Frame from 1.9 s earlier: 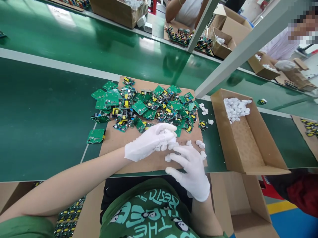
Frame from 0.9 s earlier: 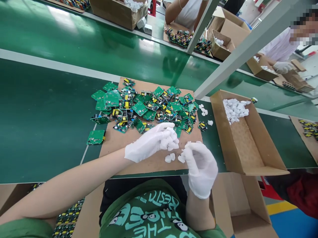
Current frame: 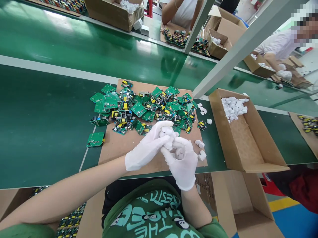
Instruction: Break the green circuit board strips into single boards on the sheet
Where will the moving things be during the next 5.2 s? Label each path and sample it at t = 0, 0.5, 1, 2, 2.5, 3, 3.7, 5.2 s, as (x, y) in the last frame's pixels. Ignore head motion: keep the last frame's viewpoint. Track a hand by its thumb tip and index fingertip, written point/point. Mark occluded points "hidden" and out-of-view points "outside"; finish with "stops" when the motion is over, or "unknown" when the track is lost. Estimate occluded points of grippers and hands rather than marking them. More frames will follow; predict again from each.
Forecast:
first handful of white plastic pieces: (168, 136) (170, 140) (170, 147) (173, 138) (172, 145) (168, 138) (168, 140) (169, 144)
left hand: (171, 135)/(172, 124) (180, 144)/(179, 136) (183, 155)/(181, 150) (179, 143)/(178, 130) (180, 142)/(177, 149) (173, 126)/(173, 129) (174, 129)/(174, 133) (179, 135)/(174, 142)
right hand: (165, 149)/(173, 139) (174, 151)/(178, 142) (187, 154)/(188, 157) (192, 143)/(196, 128) (179, 145)/(177, 139) (191, 135)/(196, 131) (189, 143)/(191, 141) (186, 146)/(182, 137)

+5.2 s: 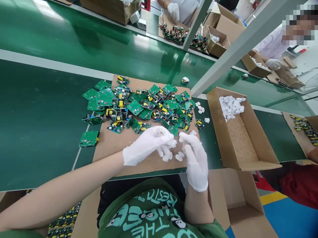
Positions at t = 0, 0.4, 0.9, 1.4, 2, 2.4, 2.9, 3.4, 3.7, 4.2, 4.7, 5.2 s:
first handful of white plastic pieces: (166, 143) (166, 147) (167, 148) (166, 145) (165, 143) (165, 143) (166, 147) (168, 147) (166, 143) (160, 140) (162, 144) (166, 141)
left hand: (176, 134)/(171, 141) (176, 137)/(175, 144) (177, 138)/(180, 141) (179, 142)/(177, 148) (177, 139)/(174, 145) (176, 136)/(173, 142) (176, 139)/(176, 146) (176, 149)/(183, 142) (177, 142)/(181, 140) (159, 150)/(156, 147) (173, 150)/(174, 144) (178, 146)/(175, 145)
right hand: (183, 145)/(179, 136) (173, 146)/(175, 139) (180, 143)/(177, 139) (187, 144)/(186, 141) (196, 141)/(194, 136) (182, 147)/(183, 143) (178, 147)/(179, 136) (177, 147)/(180, 144) (188, 142)/(190, 142) (196, 144)/(199, 142) (183, 148)/(184, 145) (191, 145)/(185, 138)

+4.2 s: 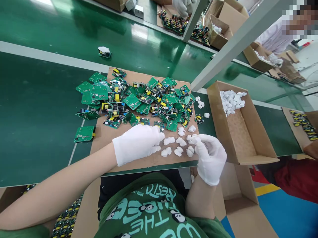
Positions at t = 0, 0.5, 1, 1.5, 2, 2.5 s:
first handful of white plastic pieces: (158, 136) (161, 139) (165, 136) (165, 137) (169, 141) (162, 121)
left hand: (158, 145)/(155, 142) (172, 146)/(173, 139) (177, 141)/(174, 140) (178, 142)/(174, 141) (174, 142)/(179, 141) (159, 125)/(164, 122)
right hand: (196, 139)/(199, 137) (182, 143)/(184, 140) (190, 140)/(185, 133) (178, 146)/(184, 143) (172, 144)/(178, 132) (198, 140)/(202, 131)

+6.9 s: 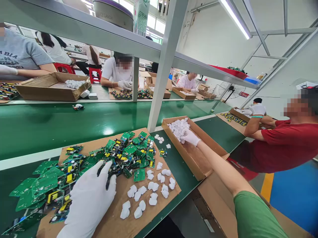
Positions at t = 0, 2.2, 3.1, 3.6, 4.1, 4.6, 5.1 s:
second handful of white plastic pieces: (183, 138) hidden (124, 197) (129, 196) (128, 193) (120, 187) (119, 186)
left hand: (112, 172)/(108, 161) (112, 173)/(107, 161) (121, 187)/(130, 192) (132, 190)/(135, 185) (132, 188)/(134, 183) (124, 182)/(127, 175) (123, 179)/(125, 174)

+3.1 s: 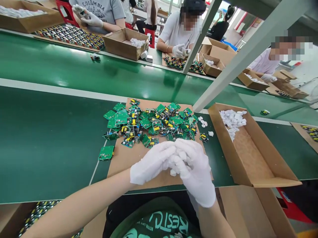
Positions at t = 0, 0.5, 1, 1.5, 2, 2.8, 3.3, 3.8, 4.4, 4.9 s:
second handful of white plastic pieces: (178, 157) (178, 158) (176, 155) (171, 147) (171, 146) (163, 137) (168, 142) (177, 154) stops
small white plastic piece: hidden hidden hidden (194, 158) (193, 159) (168, 164) (167, 178) stops
left hand: (178, 148)/(184, 156) (184, 156)/(184, 152) (183, 154)/(182, 150) (177, 145)/(176, 140) (176, 143)/(176, 138) (163, 131)/(166, 126) (171, 137)/(173, 132) (182, 157)/(183, 143) (182, 153)/(181, 148) (181, 154)/(183, 148)
right hand: (176, 157)/(176, 143) (181, 162)/(181, 151) (185, 161)/(185, 155) (202, 151)/(197, 147) (199, 161)/(192, 149) (171, 166)/(172, 158) (172, 175)/(169, 173) (178, 165)/(186, 151) (180, 158)/(183, 150) (181, 159)/(185, 151)

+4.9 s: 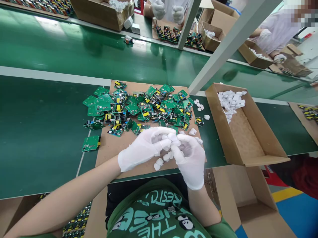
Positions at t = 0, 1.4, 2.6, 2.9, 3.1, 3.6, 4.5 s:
second handful of white plastic pieces: (169, 141) (167, 137) (161, 140) (159, 134) (159, 135) (171, 144) hidden
small white plastic piece: hidden hidden (192, 148) (172, 166) (172, 163) stops
left hand: (172, 141)/(174, 134) (172, 138)/(174, 133) (172, 141)/(169, 134) (171, 137)/(168, 131) (171, 137)/(169, 132) (172, 142)/(177, 137) (159, 127)/(163, 119)
right hand: (172, 146)/(177, 138) (185, 166)/(194, 152) (192, 151)/(192, 144) (178, 169)/(172, 166) (177, 166)/(172, 166) (177, 149)/(180, 140) (272, 121)/(262, 118)

